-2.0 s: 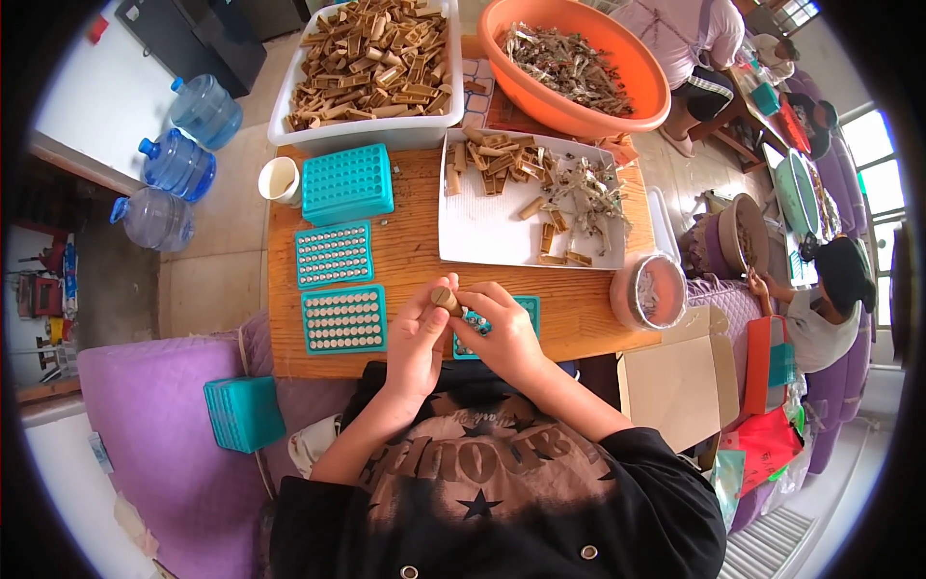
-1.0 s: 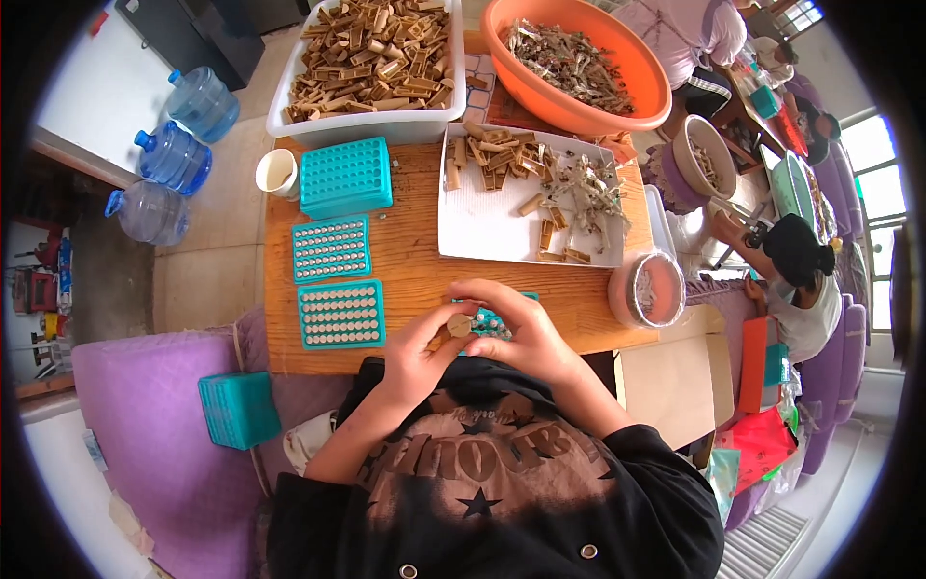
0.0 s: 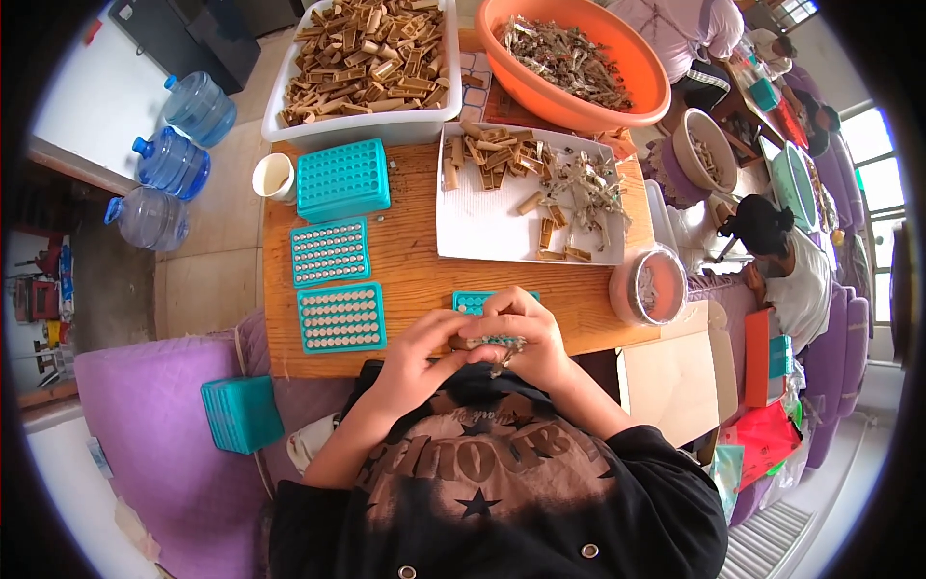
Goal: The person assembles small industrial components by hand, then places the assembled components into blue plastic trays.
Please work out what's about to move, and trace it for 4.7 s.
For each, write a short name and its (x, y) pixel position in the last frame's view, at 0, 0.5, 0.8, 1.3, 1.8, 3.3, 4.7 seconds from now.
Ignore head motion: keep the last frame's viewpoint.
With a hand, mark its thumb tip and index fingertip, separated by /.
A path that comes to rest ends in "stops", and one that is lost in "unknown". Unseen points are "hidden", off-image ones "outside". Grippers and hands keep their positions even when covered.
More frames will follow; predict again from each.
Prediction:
gold cork-shaped light with wire bundle: (469, 343) (477, 337) (445, 346) (432, 337) (453, 327) (463, 310) (683, 254)
left hand: (468, 351)/(472, 320) (473, 337)/(477, 318) (464, 351)/(454, 335) (456, 348)/(452, 338) (466, 337)/(466, 345) (471, 322)/(477, 300) (484, 178)/(465, 178)
right hand: (471, 364)/(470, 327) (471, 330)/(462, 302) (638, 262)/(635, 249) (639, 283)/(637, 270) (663, 275)/(666, 273) (488, 316)/(494, 304) (685, 260)/(683, 260)

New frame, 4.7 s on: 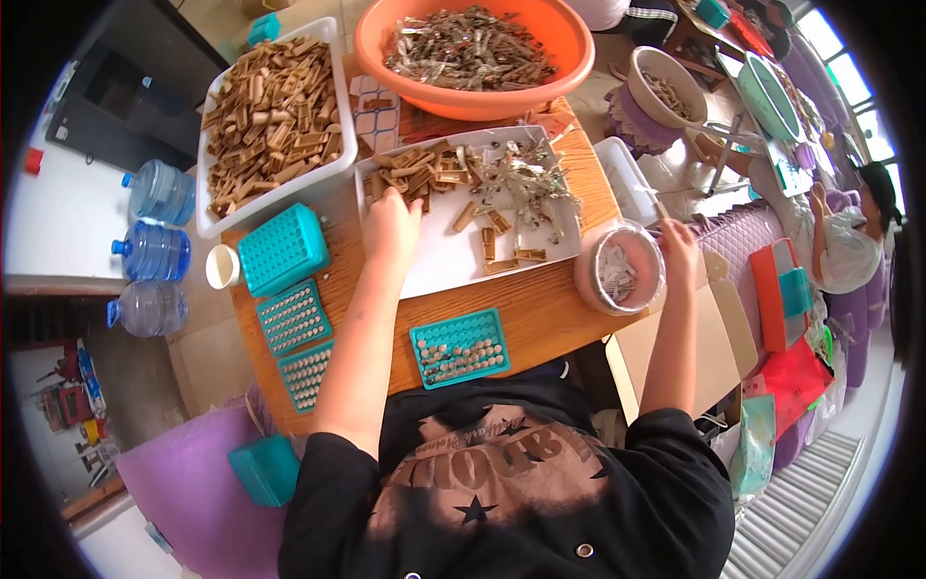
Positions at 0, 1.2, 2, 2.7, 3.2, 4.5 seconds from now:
gold cork-shaped battery casing: hidden hidden (377, 373) (402, 386) (398, 385) (378, 402)
bundled LED wire string with circuit board: hidden hidden (458, 326) (437, 355) (464, 316) (425, 384)
left hand: (419, 200)/(400, 206) (399, 382)/(401, 381) (412, 358)/(403, 342) (435, 368)/(430, 363) (434, 381)/(437, 366) (425, 395)/(416, 369)
right hand: (666, 220)/(664, 219) (529, 149)/(533, 141) (448, 343)/(453, 325) (443, 350)/(433, 343) (490, 298)/(479, 286) (433, 396)/(421, 381)

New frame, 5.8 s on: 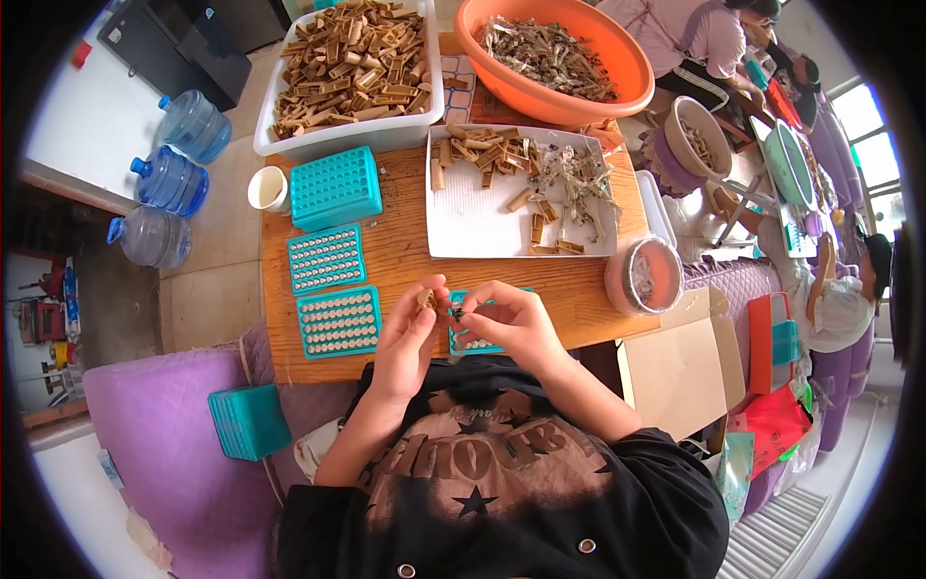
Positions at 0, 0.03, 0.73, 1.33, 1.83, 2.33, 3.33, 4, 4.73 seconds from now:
gold cork-shaped battery casing: (427, 301) (430, 302) (451, 324) (446, 316) (442, 316) (431, 312) (450, 324) stops
bundled LED wire string with circuit board: (460, 311) (460, 313) (456, 355) (469, 368) (463, 369) (442, 358) (458, 368) stops
left hand: (427, 310)/(436, 278) (429, 311)/(436, 278) (456, 339)/(464, 308) (430, 315)/(439, 298) (437, 321)/(429, 306) (424, 307)/(428, 282) (439, 318)/(448, 292) (448, 318)/(454, 295) (445, 316)/(457, 298)
right hand: (467, 319)/(466, 312) (465, 320)/(464, 312) (471, 333)/(466, 312) (462, 333)/(461, 289) (456, 338)/(453, 299) (520, 315)/(516, 303) (495, 324)/(492, 314) (470, 317)/(463, 302) (512, 317)/(516, 308)

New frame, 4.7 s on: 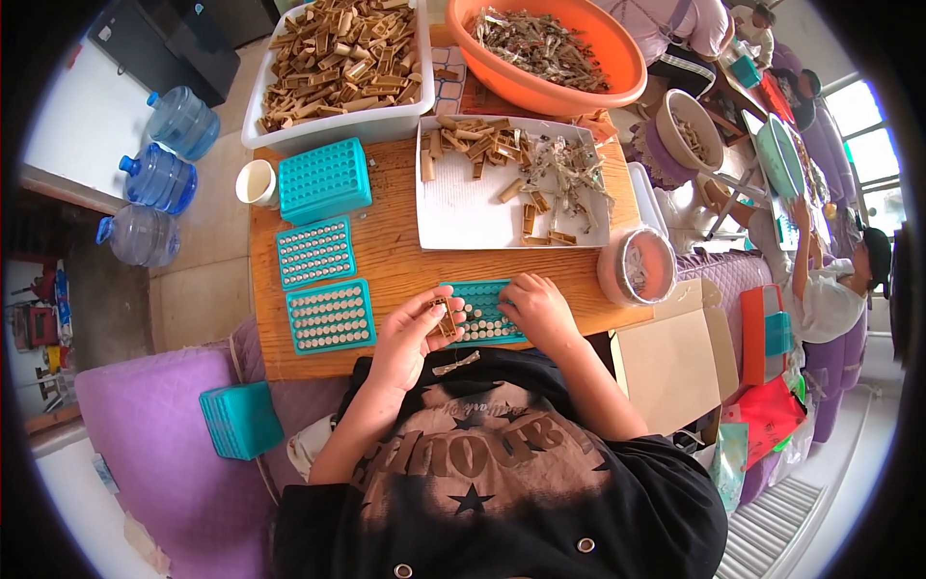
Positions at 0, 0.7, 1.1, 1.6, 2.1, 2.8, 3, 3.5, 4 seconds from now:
gold cork-shaped battery casing: (446, 318) (458, 321) (451, 311) (449, 313) (426, 313) (422, 302) (431, 297) (439, 299) (441, 305)
bundled LED wire string with circuit board: (456, 363) (462, 370) (459, 355) (457, 347) (450, 348) (451, 340) (460, 341) (468, 340) hidden
gold half-round casing cover: hidden hidden hidden hidden hidden (477, 210) (466, 261) (457, 287) (445, 303)
left hand: (436, 308)/(449, 290) (449, 313)/(457, 293) (456, 320)/(453, 289) (445, 325)/(451, 296) (415, 319)/(421, 294) (407, 305)/(414, 279) (417, 300)/(423, 273) (433, 307)/(430, 276) (452, 317)/(447, 281)
right hand: (504, 309)/(508, 299) (476, 312)/(474, 299) (464, 313)/(464, 303) (455, 315)/(461, 288) (479, 208)/(481, 209) (486, 205)/(491, 195) (467, 273)/(466, 249) (463, 303)/(459, 281) (448, 323)/(452, 292)

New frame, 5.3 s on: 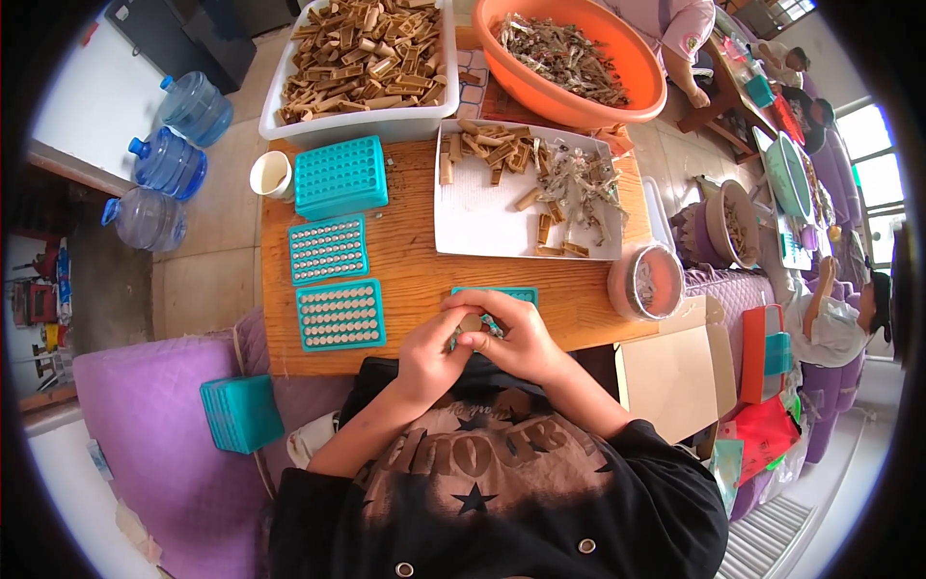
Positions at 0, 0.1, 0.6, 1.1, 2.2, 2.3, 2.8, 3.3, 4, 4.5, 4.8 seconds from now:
gold cork-shaped battery casing: (469, 324) (465, 323) (476, 339) (496, 331) (450, 333) (453, 332) (456, 332) (461, 331) (460, 323) (466, 322) (470, 323)
bundled LED wire string with circuit board: hidden hidden (511, 360) (522, 354) (465, 374) (466, 376) (466, 381) (468, 380) hidden hidden hidden
left hand: (474, 330)/(472, 305) (481, 337)/(478, 309) (477, 348)/(479, 315) (486, 339)/(494, 317) (472, 349)/(468, 350) (474, 348)/(472, 350) (474, 341)/(475, 348) (479, 338)/(479, 351) (476, 330)/(479, 322) (477, 328)/(486, 315) (481, 330)/(489, 318)
right hand: (459, 337)/(454, 301) (482, 327)/(469, 286) (482, 357)/(484, 319) (476, 340)/(478, 304) (643, 278)/(642, 266) (646, 278)/(644, 266) (653, 279)/(653, 264) (655, 278)/(657, 269) (496, 326)/(501, 312) (486, 329)/(486, 320) (491, 328)/(495, 313)

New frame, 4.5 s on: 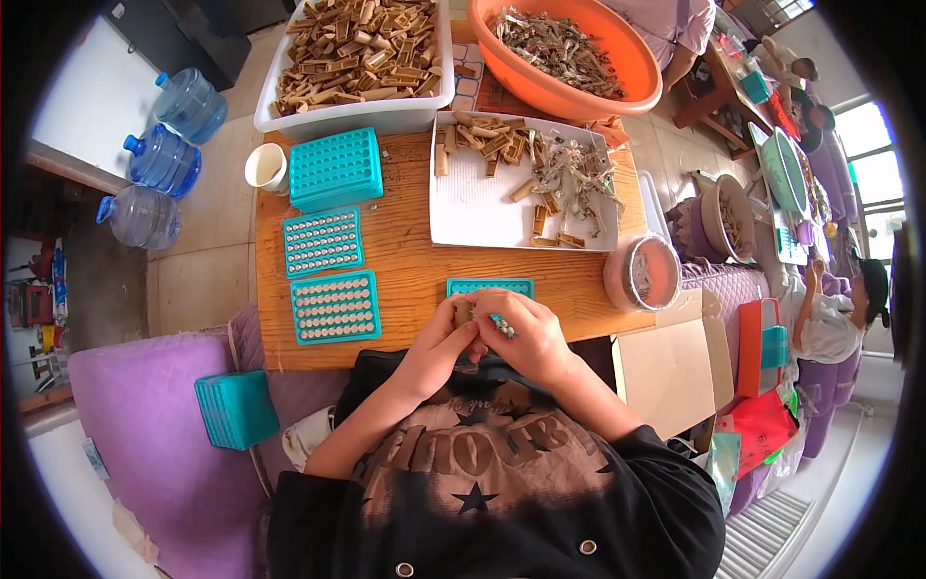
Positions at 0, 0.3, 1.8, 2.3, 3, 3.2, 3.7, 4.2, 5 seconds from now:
gold cork-shaped battery casing: (463, 313) (466, 313) (660, 257) hidden hidden hidden hidden hidden hidden
gold cork-shaped battery casing: hidden hidden hidden (500, 337) (448, 345) (453, 336) (444, 331) (442, 328) (430, 324)
bundled LED wire string with circuit board: hidden hidden hidden hidden hidden hidden hidden (526, 178) (470, 303)
left hand: (474, 319)/(483, 306) (478, 321)/(486, 309) (443, 154)/(444, 146) (505, 324)/(508, 317) (461, 347)/(467, 346) (466, 338)/(472, 337) (458, 331)/(465, 332) (455, 326)/(460, 325) (463, 307)/(457, 298)
right hand: (483, 320)/(483, 310) (487, 319)/(492, 303) (669, 258)/(671, 256) (641, 192)/(638, 180) (576, 153)/(576, 142) (585, 154)/(584, 142) (593, 150)/(590, 144) (525, 177)/(526, 172) (480, 311)/(483, 287)

